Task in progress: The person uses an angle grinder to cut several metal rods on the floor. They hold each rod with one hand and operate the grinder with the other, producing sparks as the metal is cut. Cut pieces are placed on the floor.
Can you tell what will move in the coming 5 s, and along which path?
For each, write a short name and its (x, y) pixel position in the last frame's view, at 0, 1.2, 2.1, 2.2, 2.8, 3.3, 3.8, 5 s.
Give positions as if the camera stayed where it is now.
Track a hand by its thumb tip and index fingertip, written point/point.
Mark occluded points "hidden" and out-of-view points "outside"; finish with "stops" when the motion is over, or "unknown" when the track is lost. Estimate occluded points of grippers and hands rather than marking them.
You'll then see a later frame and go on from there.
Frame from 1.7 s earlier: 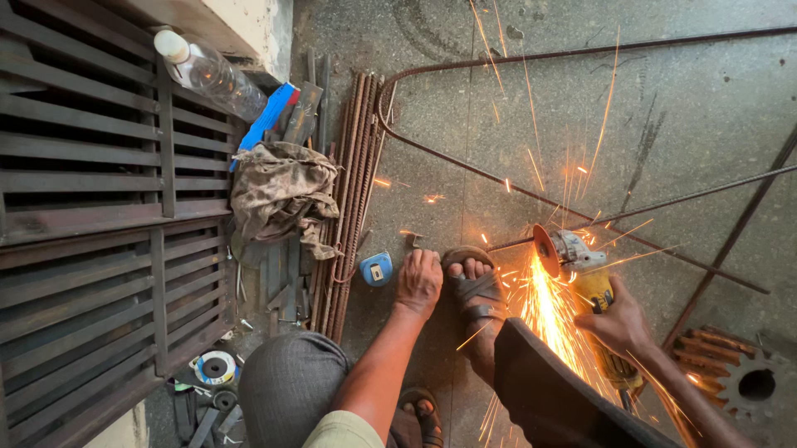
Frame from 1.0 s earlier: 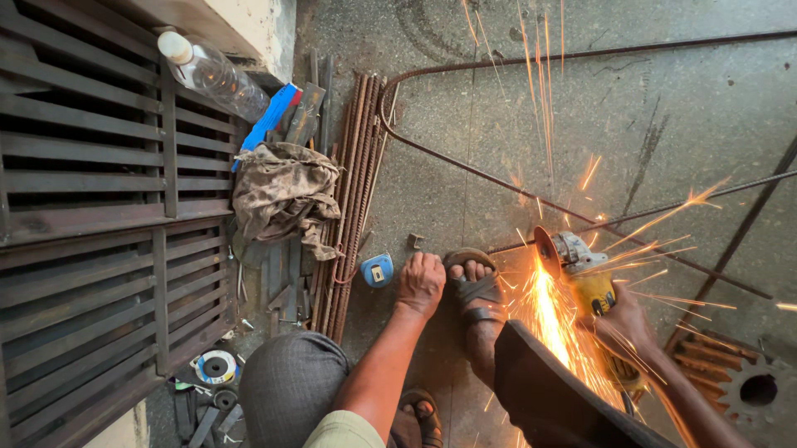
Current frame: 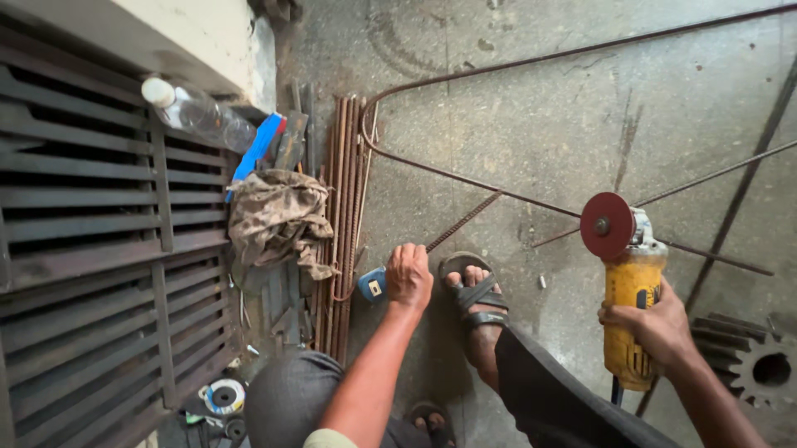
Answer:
yellow angle grinder: (631, 292) (731, 347) (676, 338) (664, 332) (646, 326) (655, 304) (642, 278) (636, 276)
long straight steel rod: (679, 189) (759, 161) (688, 196) (651, 202) (598, 210) (636, 206) (661, 195) (670, 189)
short cut rebar piece: (458, 224) (624, 204) (524, 225) (519, 223) (515, 227) (519, 230) stops
left hand: (419, 257)/(422, 258) (582, 229)/(575, 217) (482, 243)/(478, 231) (480, 245)/(479, 230) (475, 250)/(475, 231) (478, 249)/(479, 236) (477, 243)/(483, 235) (476, 235)/(482, 235)
right hand: (605, 312)/(625, 284) (699, 350)/(705, 340) (647, 344)/(665, 330) (635, 342)/(657, 326) (619, 339)/(638, 326) (629, 324)/(652, 302) (623, 299)/(643, 268) (623, 298)/(641, 262)

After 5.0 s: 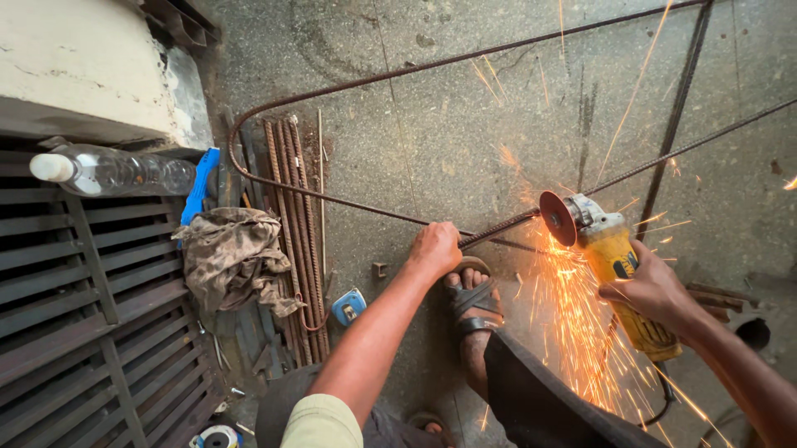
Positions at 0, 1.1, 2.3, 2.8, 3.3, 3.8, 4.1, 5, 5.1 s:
long straight steel rod: (635, 172) (645, 168) (658, 166) (668, 161) stops
right hand: (603, 290)/(617, 248) (605, 287)/(615, 237) (601, 283)/(619, 234) (604, 285)/(623, 236) (609, 287)/(623, 234) (610, 292)/(623, 240) (605, 288)/(613, 261) (617, 275)/(615, 243) (611, 295)/(620, 251)

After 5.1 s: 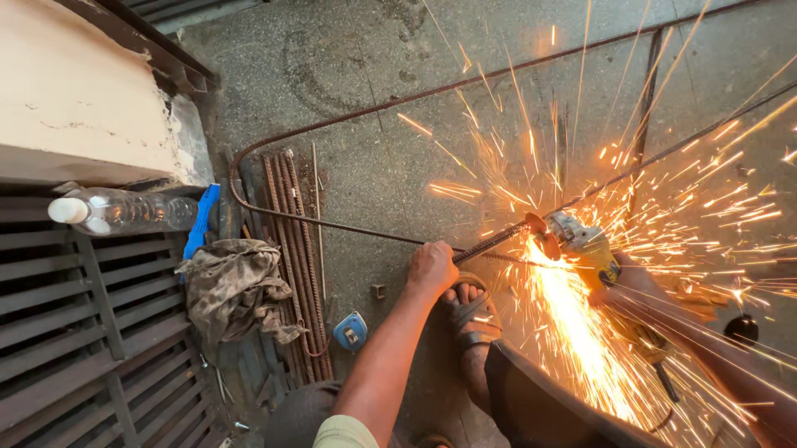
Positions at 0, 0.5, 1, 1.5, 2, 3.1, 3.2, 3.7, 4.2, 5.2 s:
yellow angle grinder: (598, 266) (597, 274) (591, 260) (596, 270) (594, 266) (595, 269) (598, 270) (627, 298) (676, 341) (736, 285)
long straight steel rod: (629, 172) (631, 174) (627, 174) (629, 174) (628, 177) (627, 179) (628, 177) (678, 149) (678, 149) (690, 151)
short cut rebar piece: (486, 243) (486, 244) (484, 244) (486, 243) (485, 245) (485, 245) (485, 243) (470, 233) (474, 162) (572, 203)
short cut rebar piece: hidden hidden hidden hidden hidden hidden hidden (472, 237) (472, 167) (441, 180)
left hand: (448, 263)/(445, 261) (447, 263)/(445, 260) (444, 263)/(445, 262) (446, 263)/(445, 262) (445, 263)/(446, 262) (443, 263)/(445, 263) (446, 262)/(450, 258) (433, 258)/(429, 255) (439, 181)/(437, 185) (557, 222)/(550, 206)
right hand: (592, 303)/(597, 261) (590, 306)/(597, 276) (585, 297)/(589, 254) (587, 300)/(596, 264) (585, 298)/(594, 260) (588, 302)/(595, 256) (587, 305)/(597, 263) (608, 322)/(625, 292) (651, 359)/(675, 345) (709, 308)/(734, 285)

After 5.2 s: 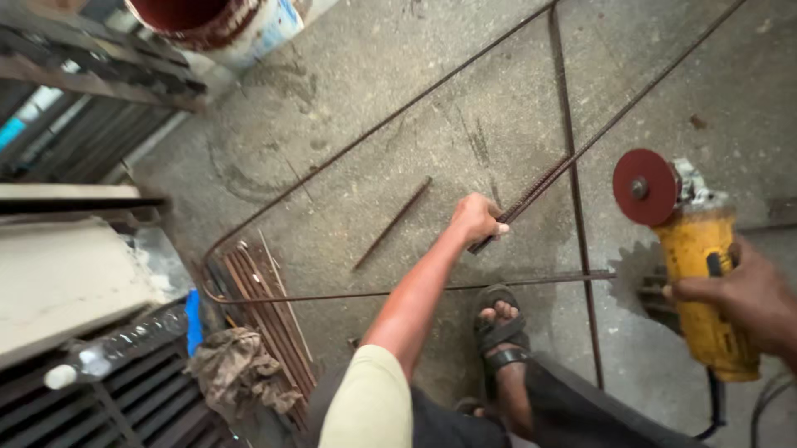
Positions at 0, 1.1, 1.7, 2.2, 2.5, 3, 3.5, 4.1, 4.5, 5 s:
yellow angle grinder: (697, 259) (714, 186) (673, 174) (666, 169) (662, 167) (677, 169) (682, 174) (687, 178) (685, 179) (696, 180)
long straight steel rod: (613, 122) (645, 84) (652, 72) (654, 68) (652, 63) (648, 61) (663, 57) (663, 62) (661, 61) (653, 57)
short cut rebar piece: (519, 203) (530, 186) (532, 186) (532, 185) (531, 184) (508, 163) (460, 167) stops
left hand: (505, 230)/(497, 213) (496, 219)/(497, 212) (494, 217)/(498, 211) (493, 216)/(500, 210) (496, 216)/(499, 212) (491, 207)/(485, 202) (505, 219)/(497, 222) (509, 223)/(504, 227) (509, 221)/(504, 224) (523, 194)/(519, 182)
right hand: (670, 292)/(700, 257) (708, 222)/(719, 180) (673, 208)/(682, 155) (665, 201)/(671, 165) (664, 200)/(669, 164) (675, 204)/(682, 159) (679, 207)/(692, 158) (684, 212)/(700, 155) (684, 216)/(699, 160) (688, 213)/(705, 166)

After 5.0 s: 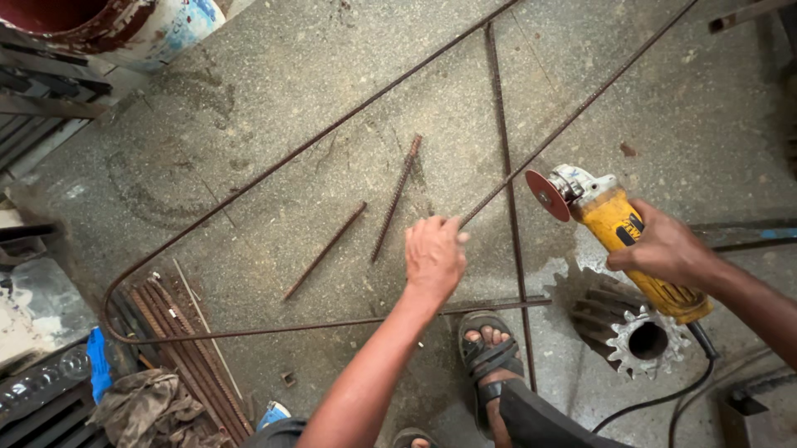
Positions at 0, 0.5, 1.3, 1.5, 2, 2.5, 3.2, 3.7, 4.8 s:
yellow angle grinder: (616, 228) (614, 230) (599, 224) (596, 222) (586, 215) (583, 212) (583, 209) stops
long straight steel rod: (577, 113) (566, 134) (558, 137) (558, 135) (563, 131) (568, 123) stops
left hand: (458, 239)/(454, 226) (468, 223)/(464, 223) (469, 224)/(466, 223) (471, 225)/(466, 222) (463, 222)/(463, 224) stops
right hand: (610, 262)/(625, 212) (609, 264)/(624, 211) (601, 262)/(618, 196) (595, 256)/(611, 196) (583, 248)/(591, 205) (583, 245)/(582, 198) (580, 245)/(589, 195) (576, 242)/(580, 198) (575, 245)/(580, 198)

